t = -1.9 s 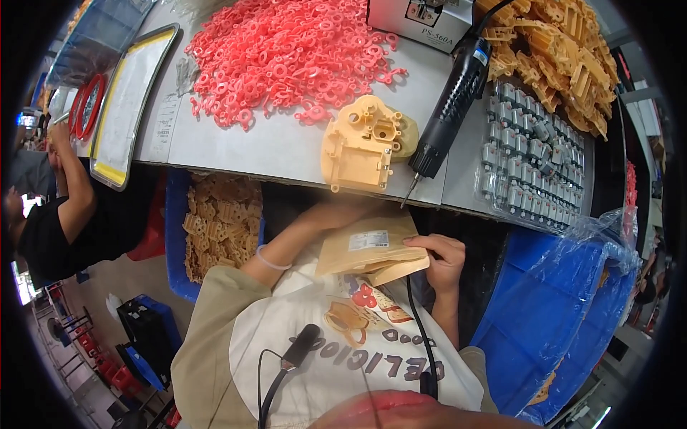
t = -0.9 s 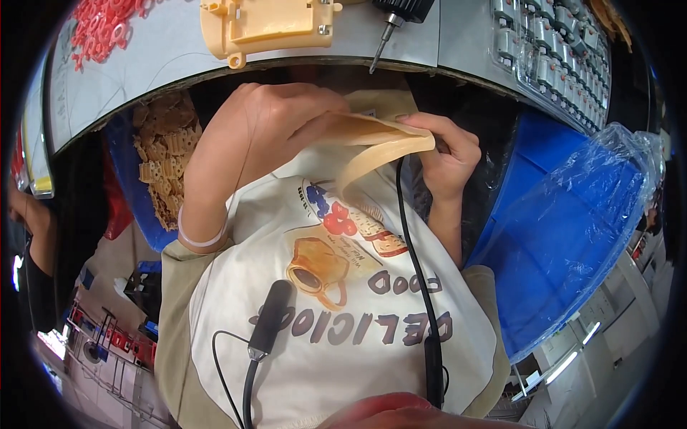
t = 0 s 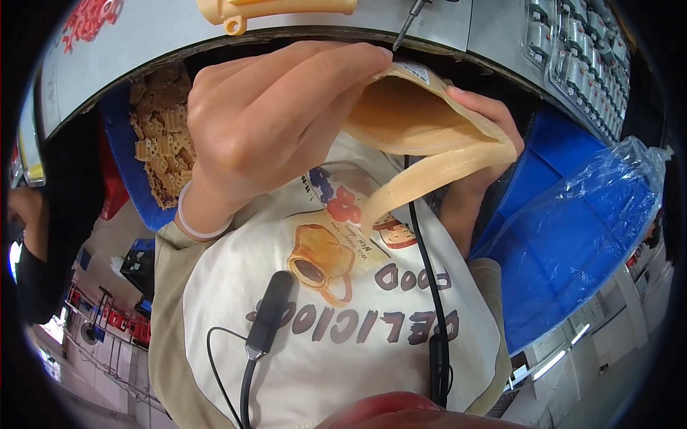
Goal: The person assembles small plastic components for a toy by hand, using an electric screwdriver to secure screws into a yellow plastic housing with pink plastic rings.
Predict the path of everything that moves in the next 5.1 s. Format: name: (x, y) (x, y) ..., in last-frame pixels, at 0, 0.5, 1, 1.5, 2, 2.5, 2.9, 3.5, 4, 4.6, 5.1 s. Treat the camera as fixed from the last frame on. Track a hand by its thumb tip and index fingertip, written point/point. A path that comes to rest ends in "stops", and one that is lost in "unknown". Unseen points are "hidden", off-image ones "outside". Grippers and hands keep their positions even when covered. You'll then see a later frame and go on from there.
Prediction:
brown kraft paper snack pouch: (416, 118) (415, 111) (408, 106) (407, 107) (400, 107) (397, 105) (395, 106) (405, 115) (417, 123) (407, 144) (393, 163)
left hand: (341, 61)/(367, 50) (339, 65)/(366, 56) (330, 74)/(355, 62) (334, 79)/(363, 66) (344, 121)/(347, 87) (303, 99)/(308, 74) (296, 99)/(302, 82) (350, 110)/(345, 99) (371, 135)/(366, 134) (373, 148)/(384, 148) (363, 180)/(388, 167)
right hand: (454, 102)/(457, 86) (451, 104)/(452, 88) (452, 104)/(450, 85) (453, 112)/(453, 91) (461, 115)/(462, 101) (469, 129)/(469, 114) (461, 132)/(471, 119) (446, 132)/(452, 118) (440, 145)/(451, 136) (418, 155)/(423, 149) (506, 106)/(473, 92)

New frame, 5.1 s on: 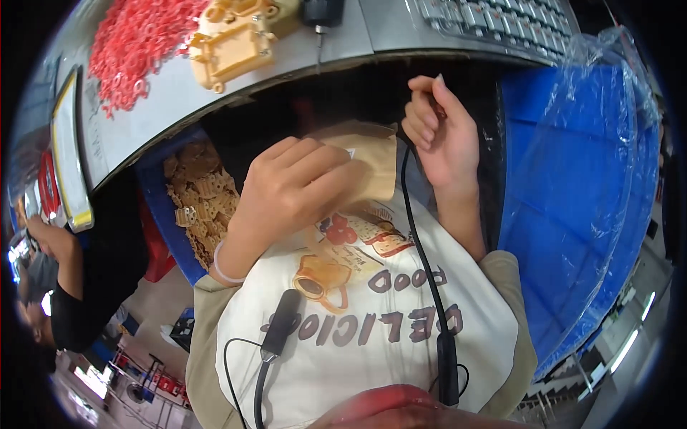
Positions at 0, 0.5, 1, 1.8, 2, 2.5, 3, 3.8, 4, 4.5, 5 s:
brown kraft paper snack pouch: (360, 163) (350, 175) (344, 182) stops
small reddish-brown snack piece: hidden (396, 106) (381, 113) (369, 118) (369, 117) (375, 259) (374, 268) hidden hidden hidden hidden
triangular reddish-brown snack piece: hidden (400, 125) (380, 127) (372, 133) stops
dark reddish-brown snack piece: (439, 110) (414, 117) (395, 119) (389, 120) stops
left hand: (343, 185)/(354, 165) (327, 223)/(364, 223) (355, 120)/(372, 100) (345, 118)/(363, 105) (347, 115)/(358, 103) (367, 263)/(384, 266) (365, 263)/(376, 275) (349, 125)/(353, 107) (353, 122)/(357, 107) (352, 131)/(353, 117) (364, 141)/(372, 121)
right hand: (441, 83)/(408, 86) (426, 86)/(382, 83) (408, 89)/(369, 86) (402, 88)/(364, 93) (399, 87)/(358, 90) (394, 83)/(348, 90) unknown

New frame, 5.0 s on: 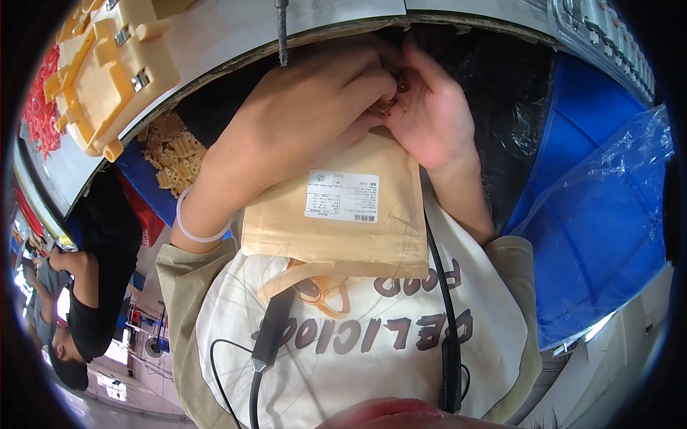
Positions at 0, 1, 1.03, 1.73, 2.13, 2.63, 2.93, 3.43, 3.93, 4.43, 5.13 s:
triangular reddish-brown snack piece: (384, 106) (370, 395) (364, 400) hidden hidden hidden hidden hidden hidden hidden hidden
dark reddish-brown snack piece: (401, 84) (394, 81) (393, 82) (389, 81) (386, 81) (385, 81) (383, 79) (379, 80) (372, 84) (368, 87) (330, 239)
left hand: (368, 118)/(382, 92) (366, 398)/(387, 382) (364, 399)/(385, 384) (315, 396)/(355, 388) outside (109, 361)/(163, 381) (94, 328)/(152, 362) (329, 91)/(335, 71) (352, 90)/(356, 67) (355, 94)/(358, 69) (319, 249)/(316, 222)
right hand: (423, 45)/(362, 33) (411, 36)/(343, 36) (411, 37)/(343, 35) (409, 35)/(341, 35) (404, 36)/(336, 36) (401, 36)/(337, 38) (398, 33)/(333, 36) (425, 36)/(349, 32) (400, 34)/(346, 36) (397, 35)/(346, 33) (398, 23)/(328, 34)

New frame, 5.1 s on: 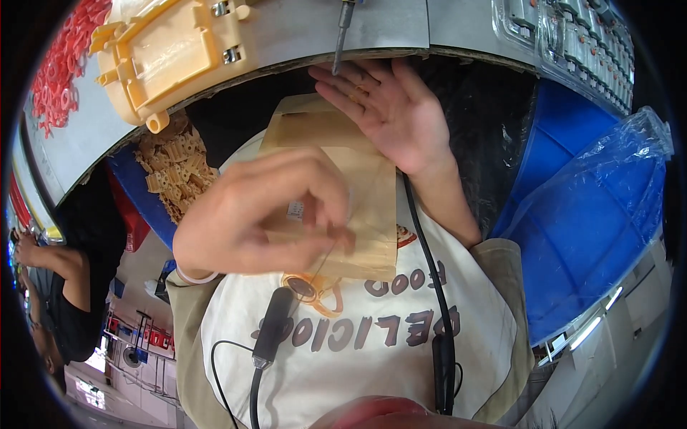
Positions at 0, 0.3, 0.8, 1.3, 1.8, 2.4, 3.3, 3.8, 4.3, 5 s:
dark reddish-brown snack piece: (341, 238) (371, 332) (363, 378) (362, 398) (349, 400) hidden hidden hidden hidden hidden
left hand: (330, 248)/(330, 222) (351, 338)/(370, 319) (353, 376)/(380, 363) (362, 346)/(377, 355) (312, 383)/(352, 385) (348, 395)/(349, 403) (325, 104)/(337, 88) (344, 103)/(350, 82) (353, 100)/(352, 78) (335, 96)/(330, 72)
right hand: (403, 48)/(338, 52) (399, 48)/(337, 53) (399, 48)/(334, 53) (400, 48)/(336, 55) (399, 47)/(335, 56) (392, 52)/(334, 55) (415, 50)/(344, 47) (404, 54)/(357, 51) (404, 55)/(363, 51) (398, 52)/(344, 51)

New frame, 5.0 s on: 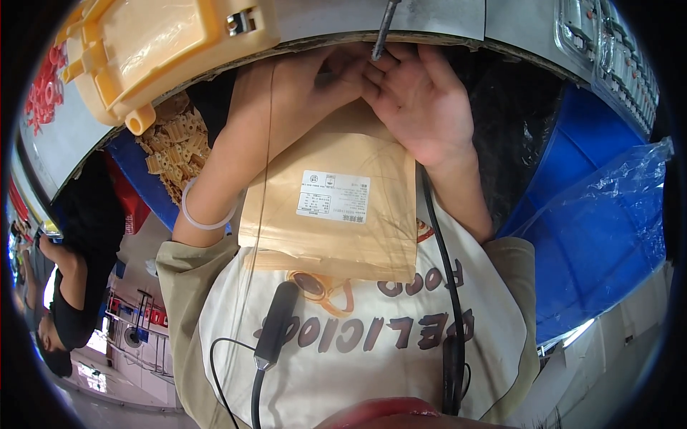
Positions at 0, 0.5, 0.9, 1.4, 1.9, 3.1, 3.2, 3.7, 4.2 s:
left hand: (356, 77)/(353, 51) (358, 74)/(370, 50) (360, 78)/(368, 53) (333, 68)/(348, 49) (333, 75)/(354, 61) (331, 71)/(335, 54) (331, 71)/(338, 55) (346, 72)/(345, 54) (333, 72)/(333, 52)
right hand: (430, 36)/(371, 29) (421, 44)/(381, 43) (430, 44)/(383, 38) (439, 39)/(386, 27) (434, 41)/(385, 37) (428, 41)/(378, 33) (424, 40)/(375, 35) (423, 44)/(376, 36) (424, 41)/(365, 32)

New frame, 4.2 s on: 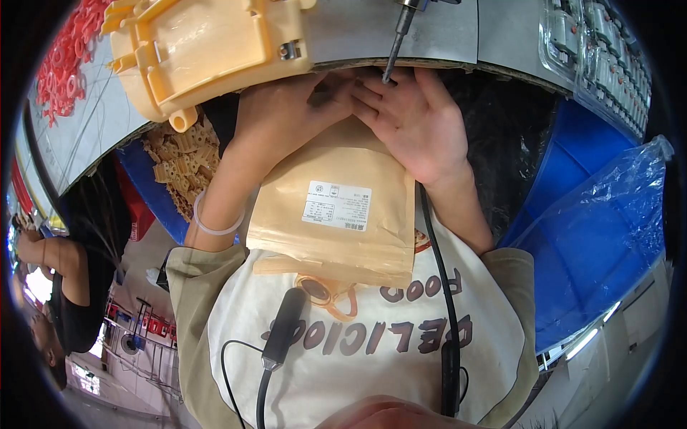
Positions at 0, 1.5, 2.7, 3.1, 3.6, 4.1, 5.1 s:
left hand: (344, 90)/(343, 72) (327, 90)/(313, 78) (334, 89)/(343, 77) (323, 95)/(314, 80) (324, 79)/(331, 77) (325, 71)/(326, 74) (304, 127)/(316, 114)
right hand: (426, 63)/(374, 55) (433, 59)/(373, 47) (442, 58)/(385, 36) (446, 57)/(389, 32) (418, 72)/(379, 52) (385, 93)/(368, 78) (355, 152)/(339, 132)

